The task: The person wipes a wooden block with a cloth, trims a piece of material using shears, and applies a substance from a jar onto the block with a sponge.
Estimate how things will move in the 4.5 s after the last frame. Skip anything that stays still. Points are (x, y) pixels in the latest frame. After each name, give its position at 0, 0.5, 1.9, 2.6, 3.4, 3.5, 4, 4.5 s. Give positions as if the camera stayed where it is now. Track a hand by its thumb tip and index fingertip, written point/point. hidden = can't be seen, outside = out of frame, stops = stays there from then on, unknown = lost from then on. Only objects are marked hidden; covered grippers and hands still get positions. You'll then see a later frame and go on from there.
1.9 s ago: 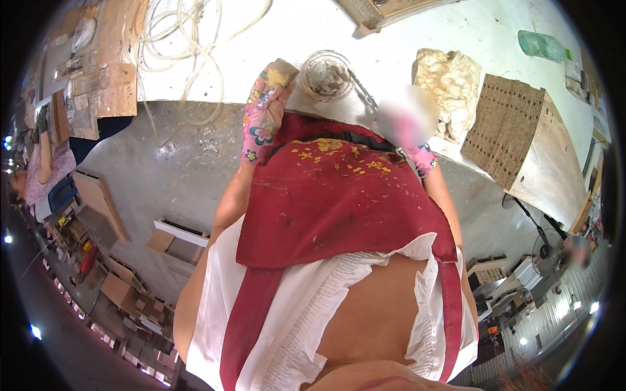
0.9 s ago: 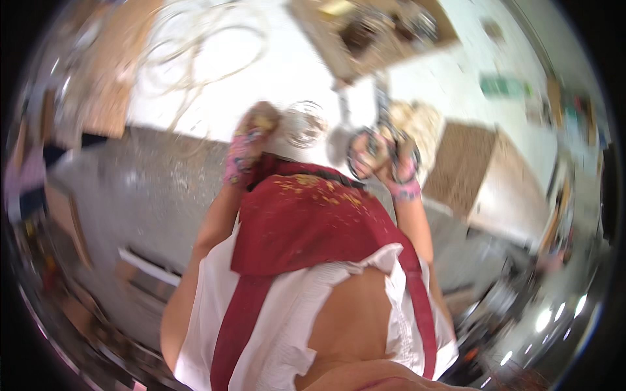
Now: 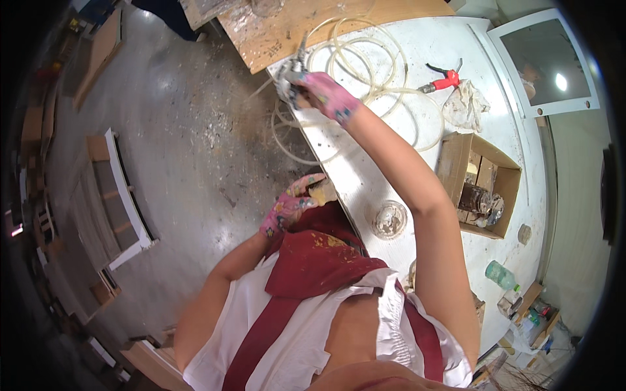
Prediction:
stained brown-yellow sponge: (319, 192) (303, 181) (379, 199) (379, 176) (378, 202) (377, 213) (363, 299) (354, 353)
black-handled metal shears: (296, 70) (284, 32) (287, 32) (287, 32) (287, 32) (287, 32) (287, 32) hidden
clear plastic dish with residue: (388, 219) (388, 219) (388, 219) (388, 219) (382, 228) (380, 239) (350, 306) (318, 359)
left hand: (315, 201)/(322, 177) (295, 189)/(301, 165) (371, 204)/(387, 191) (365, 173)/(376, 164) (370, 202)/(379, 193) (370, 212)/(379, 203) (359, 300)/(368, 293) (352, 354)/(357, 350)
right hand: (296, 78)/(294, 88) (286, 30)/(285, 31) (471, 360)/(477, 357) (457, 286)/(464, 280) (381, 246)/(386, 240) (377, 256)/(384, 249) (341, 315)/(350, 314) (306, 360)/(311, 362)

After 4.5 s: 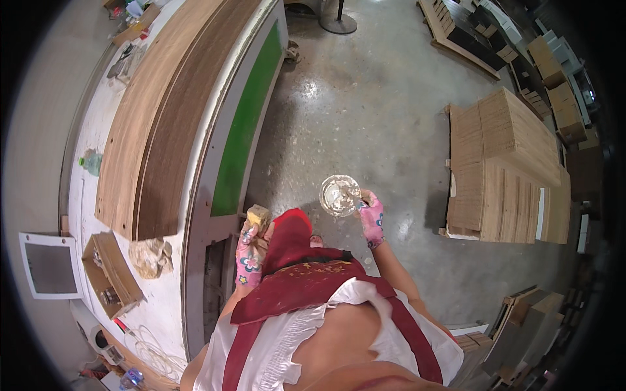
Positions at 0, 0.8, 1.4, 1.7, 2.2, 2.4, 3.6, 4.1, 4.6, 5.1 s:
stained brown-yellow sponge: (258, 216) (341, 78) (363, 27) (402, 3) outside outside outside outside outside outside
clear plastic dish with residue: (339, 195) (409, 94) (431, 29) (440, 12) outside outside outside outside outside outside
left hand: (255, 226)/(255, 211) (334, 76)/(335, 76) (364, 28)/(364, 28) (400, 2)/(400, 4) outside outside outside outside outside outside
right hand: (357, 203)/(357, 192) (420, 112)/(420, 108) (439, 44)/(438, 42) (446, 25)/(446, 24) (444, 4)/(444, 3) outside outside outside outside outside

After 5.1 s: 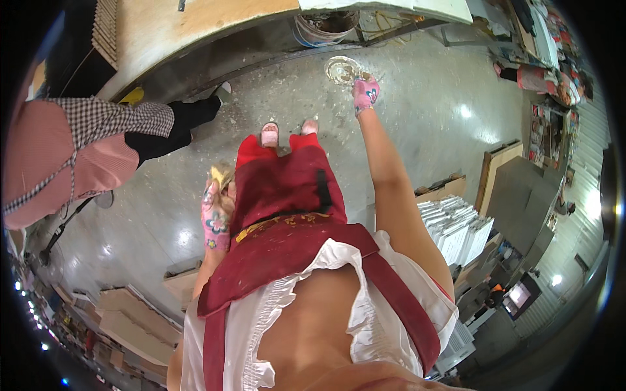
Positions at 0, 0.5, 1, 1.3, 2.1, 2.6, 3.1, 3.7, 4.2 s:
stained brown-yellow sponge: (220, 177) (266, 182) (278, 180) (264, 193) (233, 291) (169, 306) (155, 317) (104, 316) (87, 306)
clear plastic dish with residue: (342, 70) (337, 64) (333, 58) (330, 54) (232, 251) (156, 261) (129, 299) (90, 308) (73, 295)
left hand: (213, 182)/(217, 172) (259, 190)/(258, 182) (275, 189)/(272, 181) (263, 206)/(258, 196) (236, 297)/(233, 292) (175, 312)/(171, 308) (156, 319)/(155, 317) (105, 319)/(105, 316) (89, 309)/(88, 306)
right hand: (358, 80)/(360, 76) (344, 32)/(346, 30) (348, 36)/(350, 33) (342, 54)/(343, 48) (226, 241)/(217, 238) (150, 253)/(145, 253) (123, 294)/(122, 294) (85, 303)/(84, 303) (70, 292)/(69, 292)

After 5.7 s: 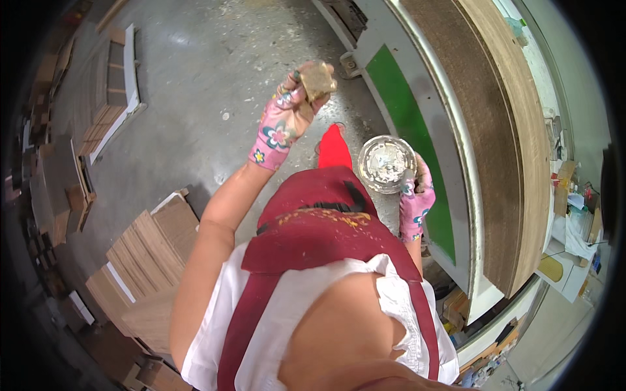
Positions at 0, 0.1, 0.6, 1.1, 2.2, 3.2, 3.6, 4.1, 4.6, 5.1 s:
stained brown-yellow sponge: (317, 80) (343, 42) outside outside outside outside outside outside outside outside
clear plastic dish with residue: (386, 164) (412, 137) (478, 38) outside hidden hidden outside stops
stained cream cloth: hidden hidden outside outside outside outside outside outside (478, 25) (475, 37)
left hand: (298, 86)/(307, 63) (324, 46)/(328, 26) outside outside outside outside outside outside outside outside
right hand: (408, 171)/(417, 152) (437, 141)/(446, 127) (500, 38)/(505, 33) outside outside outside outside outside (503, 13)/(511, 24) outside/(512, 4)

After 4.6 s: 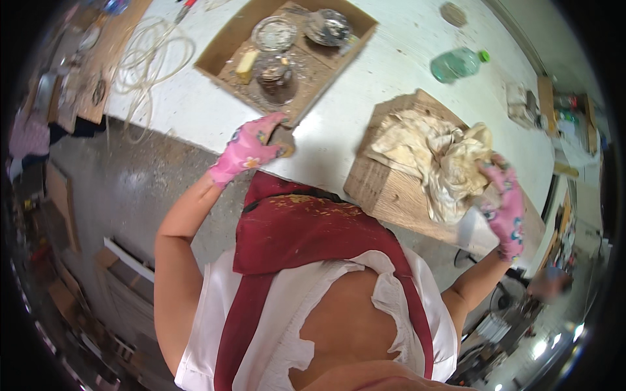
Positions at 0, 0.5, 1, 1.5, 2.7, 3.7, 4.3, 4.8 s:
stained brown-yellow sponge: (283, 142) (288, 144) (277, 154) (266, 135) (245, 148) (249, 119) (241, 112) (242, 121)
brown-stained plastic jar cover: (277, 80) (277, 80) (265, 83) (398, 15) (368, 71) stops
yellow sponge piece: (246, 65) (246, 65) (246, 65) (246, 65) (242, 70) (222, 68) stops
flat metal scraper blade: (330, 27) (330, 27) (330, 27) (330, 27) hidden (323, 24) (295, 48) (274, 76)
left hand: (278, 149)/(284, 118) (279, 149)/(282, 124) (267, 160)/(271, 138) (250, 141)/(254, 123) (233, 155)/(235, 138) (235, 135)/(230, 111) (225, 123)/(234, 100) (231, 132)/(234, 108)
right hand: (475, 195)/(483, 169) (490, 148)/(488, 133) (289, 79)/(267, 54) (440, 23)/outside (254, 61)/(240, 57) (337, 35)/(351, 32) (322, 48)/(317, 45) (298, 67)/(298, 67)

